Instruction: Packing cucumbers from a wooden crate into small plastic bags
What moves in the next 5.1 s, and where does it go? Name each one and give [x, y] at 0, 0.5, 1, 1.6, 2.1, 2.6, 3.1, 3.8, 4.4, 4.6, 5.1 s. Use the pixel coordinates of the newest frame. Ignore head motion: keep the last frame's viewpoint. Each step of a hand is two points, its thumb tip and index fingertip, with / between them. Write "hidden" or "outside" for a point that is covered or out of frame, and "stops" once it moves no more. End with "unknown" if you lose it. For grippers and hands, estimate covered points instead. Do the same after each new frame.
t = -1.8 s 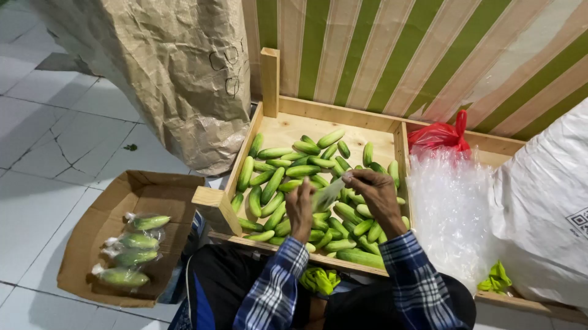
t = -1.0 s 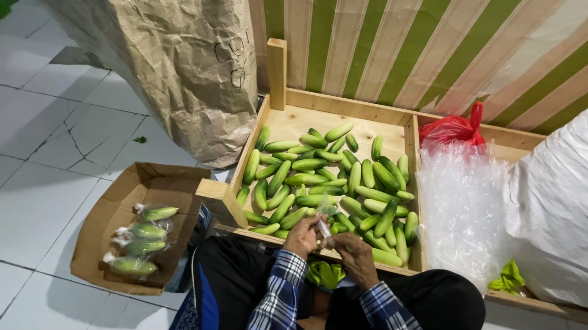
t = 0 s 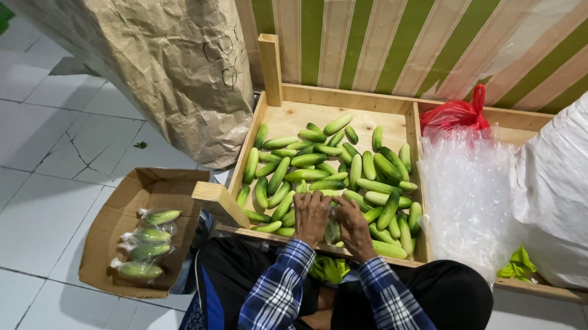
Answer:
cucumber in a small clear plastic bag: [332, 225] [335, 220] [335, 220] [334, 218] [335, 218] [337, 220] [337, 222] [338, 217] stops
left hand: [326, 206]/[329, 203] [325, 207]/[327, 201] [329, 210]/[328, 203] [328, 206]/[332, 201] [330, 210]/[331, 200] [334, 211]/[338, 204] [334, 209]/[338, 204] [336, 202]/[335, 199] [334, 198]/[337, 195] [337, 201]/[335, 193] [337, 204]/[339, 199]
right hand: [333, 214]/[332, 211] [338, 199]/[336, 197] [333, 204]/[331, 199] [330, 208]/[330, 199] [336, 209]/[334, 203] [340, 213]/[338, 209] [337, 213]/[338, 208] [342, 203]/[339, 200] [335, 207]/[333, 203] [344, 204]/[340, 201] [344, 202]/[339, 197]

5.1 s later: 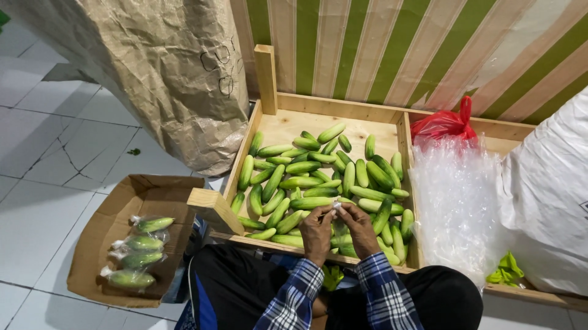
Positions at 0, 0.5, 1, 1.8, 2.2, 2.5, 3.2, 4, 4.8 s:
cucumber in a small clear plastic bag: [337, 221] [335, 220] [336, 220] [334, 212] [329, 201] [302, 194] [137, 218] [164, 224] [157, 221]
left hand: [334, 211]/[335, 206] [326, 206]/[327, 208] [332, 206]/[331, 209] [327, 200]/[327, 199] [314, 188]/[313, 189] [274, 179]/[276, 178] [79, 215]/[79, 216] [131, 221]/[132, 220] [137, 225]/[135, 224]
right hand: [340, 209]/[335, 204] [334, 213]/[338, 199] [341, 206]/[336, 200] [326, 221]/[329, 202] [328, 208]/[330, 198] [315, 204]/[306, 191] [168, 223]/[163, 214] [185, 225]/[190, 220] [160, 243]/[163, 228]

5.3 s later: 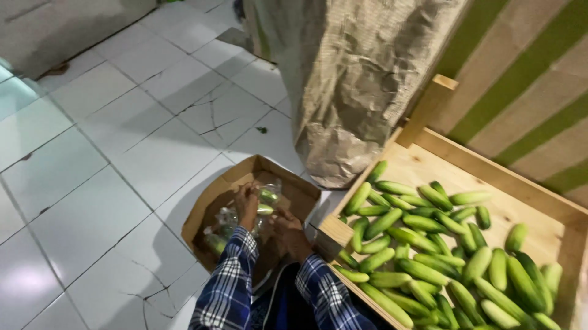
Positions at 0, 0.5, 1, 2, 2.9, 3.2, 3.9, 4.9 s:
green cucumber: outside outside outside outside outside outside outside [456, 292]
left hand: [257, 188]/[252, 183] [264, 194]/[265, 193] [289, 240]/[296, 248] [468, 285]/[466, 288] outside outside outside/[499, 317] [451, 295]/[453, 291]
right hand: [272, 217]/[275, 207] [276, 234]/[285, 218] [336, 277]/[327, 264] [506, 302]/[499, 286] outside outside outside outside

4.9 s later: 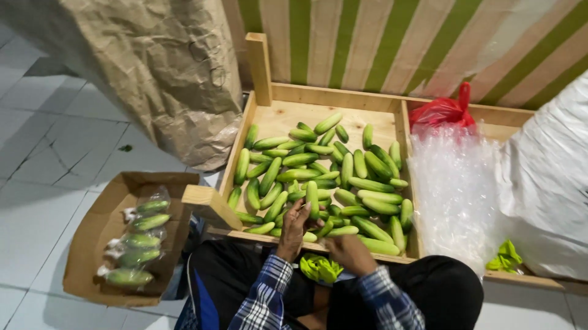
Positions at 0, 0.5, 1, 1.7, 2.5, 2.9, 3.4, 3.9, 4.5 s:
green cucumber: [312, 199] [300, 202] [305, 204] [332, 221] [325, 230] [329, 226] [328, 228] [321, 227] [321, 227]
lime green wiping cloth: [321, 269] [312, 269] [346, 252] [344, 208] [336, 223] [345, 207] [341, 231] [332, 267] [334, 262]
left hand: [311, 203]/[315, 200] [292, 205]/[305, 201] [297, 206]/[304, 195] [325, 217]/[328, 195] [312, 221]/[327, 201] [322, 219]/[332, 207] [321, 218]/[328, 203] [314, 214]/[319, 200] [311, 212]/[318, 200]
right hand: [323, 242]/[328, 249] [319, 273]/[323, 269] [360, 249]/[373, 236] [350, 214]/[351, 193] [342, 236]/[340, 219] [349, 212]/[349, 196] [342, 209]/[344, 187] [339, 236]/[336, 216] [336, 229]/[335, 210]

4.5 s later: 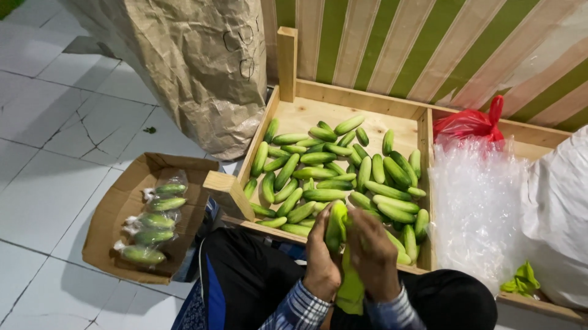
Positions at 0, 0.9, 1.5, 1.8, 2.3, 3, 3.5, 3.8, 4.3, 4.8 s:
green cucumber: [334, 226] [324, 216] [328, 221] [336, 226] [336, 227] [334, 218] [334, 215] [334, 212] [338, 217] [335, 221]
lime green wiping cloth: [348, 261] [329, 244] [332, 220] [344, 253] [348, 251] [345, 230] [345, 228] [330, 230] [349, 201] [346, 226]
left hand: [327, 210]/[334, 199] [311, 198]/[323, 192] [320, 204]/[329, 196] [332, 205]/[341, 201] [335, 205]/[345, 202] [331, 205]/[340, 197] [329, 197]/[333, 189] [322, 206]/[333, 193] [336, 198]/[339, 194] [330, 195]/[337, 191]
right hand: [351, 229]/[352, 211] [340, 253]/[331, 234] [342, 233]/[338, 214] [352, 222]/[351, 205] [355, 220]/[355, 203] [352, 220]/[353, 201] [352, 219]/[353, 200] [339, 237]/[333, 220] [358, 204]/[356, 185] [353, 212]/[353, 196]

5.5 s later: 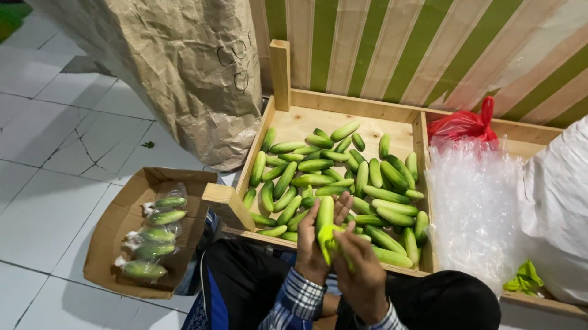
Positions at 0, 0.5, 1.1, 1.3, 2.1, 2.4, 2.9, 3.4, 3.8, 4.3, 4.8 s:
green cucumber: [325, 218] [329, 221] [330, 218] [329, 226] [314, 217] [314, 220] [319, 224] [326, 226] [328, 226] [332, 223] [352, 227]
lime green wiping cloth: [330, 241] [336, 236] [340, 231] [363, 224] [369, 257] [347, 260] [336, 276] [346, 275] stops
left hand: [319, 200]/[333, 198] [324, 203]/[344, 200] [324, 204]/[342, 199] [327, 211]/[341, 204] [303, 198]/[318, 195] [306, 200]/[319, 198] [313, 203]/[325, 203] [323, 208]/[335, 207] [325, 208]/[337, 208] [331, 206]/[340, 205] [350, 209]/[360, 209]
right hand: [335, 250]/[337, 233] [342, 241]/[340, 224] [335, 245]/[331, 228] [338, 232]/[336, 215] [354, 235]/[354, 219] [337, 264]/[329, 248] [336, 272]/[335, 266] [404, 224]/[429, 215] [433, 228]/[435, 223] [437, 222]/[438, 219] [453, 204]/[449, 208]

